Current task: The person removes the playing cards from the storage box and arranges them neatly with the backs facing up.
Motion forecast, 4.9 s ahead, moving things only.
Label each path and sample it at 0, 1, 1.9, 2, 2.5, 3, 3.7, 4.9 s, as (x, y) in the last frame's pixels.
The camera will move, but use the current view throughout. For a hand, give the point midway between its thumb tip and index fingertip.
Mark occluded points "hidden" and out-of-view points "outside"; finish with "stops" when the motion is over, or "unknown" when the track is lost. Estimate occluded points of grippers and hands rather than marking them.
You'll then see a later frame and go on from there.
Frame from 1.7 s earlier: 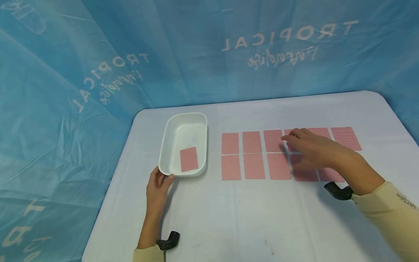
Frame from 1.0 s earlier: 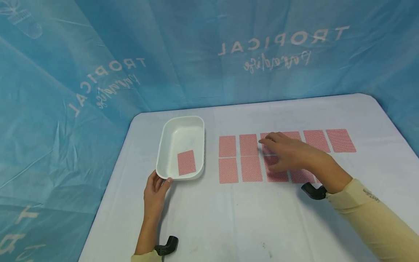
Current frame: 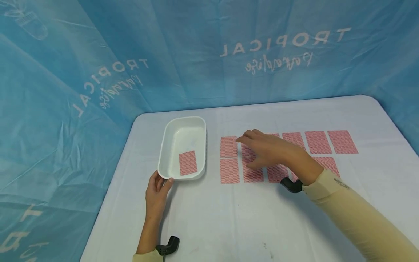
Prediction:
right hand: (243, 153) (220, 147) (198, 150) (196, 151) (189, 157) (185, 165) stops

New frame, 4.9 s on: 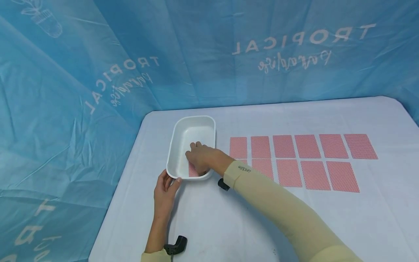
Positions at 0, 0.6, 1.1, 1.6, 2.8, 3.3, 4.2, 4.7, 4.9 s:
red-backed playing card: (196, 166) (196, 166) (194, 166) (196, 166) (194, 165) (193, 162) (195, 159) (198, 155) (198, 155)
right hand: (196, 166) (196, 166) (195, 166) (193, 168) (193, 163) (192, 162) (193, 158) (196, 154) (196, 153)

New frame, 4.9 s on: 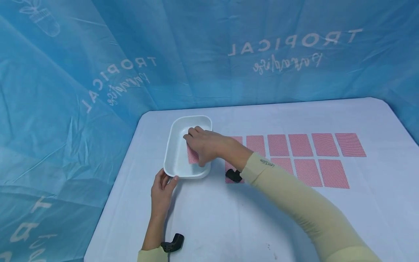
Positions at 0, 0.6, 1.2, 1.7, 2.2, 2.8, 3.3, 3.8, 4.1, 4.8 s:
red-backed playing card: (194, 153) (205, 152) (217, 151) (222, 152) (231, 151) (240, 151) (248, 152) (254, 152) (260, 153) (272, 154)
right hand: (193, 151) (204, 152) (215, 150) (220, 152) (229, 149) (239, 149) (245, 151) (252, 152) (257, 152) (269, 153)

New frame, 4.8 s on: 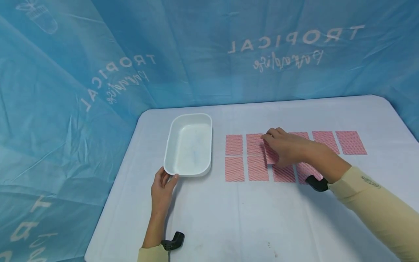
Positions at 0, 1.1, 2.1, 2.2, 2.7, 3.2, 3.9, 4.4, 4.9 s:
red-backed playing card: (272, 152) (286, 155) (301, 156) (302, 156) (311, 160) (318, 160) (337, 165) (348, 169) (360, 173)
right hand: (269, 152) (283, 155) (297, 156) (299, 157) (308, 159) (315, 160) (334, 167) (344, 169) (355, 173)

